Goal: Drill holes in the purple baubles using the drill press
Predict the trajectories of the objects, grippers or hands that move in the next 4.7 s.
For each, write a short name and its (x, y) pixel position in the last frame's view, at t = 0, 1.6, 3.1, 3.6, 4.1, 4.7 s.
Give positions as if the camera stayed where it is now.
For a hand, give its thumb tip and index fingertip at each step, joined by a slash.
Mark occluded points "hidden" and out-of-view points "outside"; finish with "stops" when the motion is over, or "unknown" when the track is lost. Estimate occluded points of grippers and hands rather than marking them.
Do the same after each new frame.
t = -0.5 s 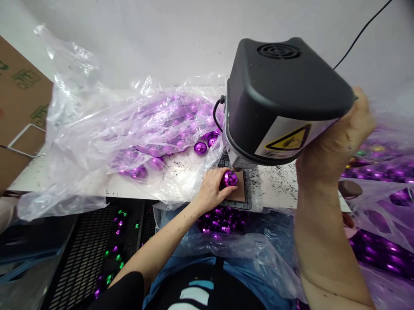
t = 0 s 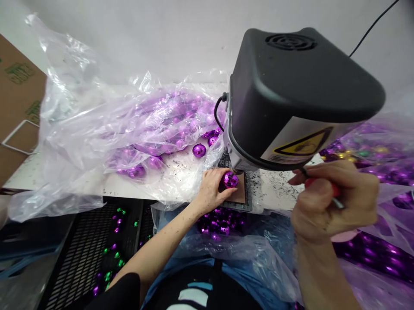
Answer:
shiny purple bauble: (199, 151) (199, 151) (209, 176) (221, 179) (232, 182) (231, 180)
drill press lever with red grip: (322, 188) (369, 140) hidden hidden (367, 99) (341, 173)
left hand: (237, 188)/(231, 173) (235, 190)/(229, 173) (217, 185)/(215, 167) (227, 185)/(222, 169) (235, 190)/(231, 172) (235, 185)/(232, 174)
right hand: (310, 177)/(307, 173) (388, 123)/(320, 134) (365, 80)/(327, 119) (371, 82)/(330, 119) (374, 84)/(322, 116) (339, 160)/(314, 156)

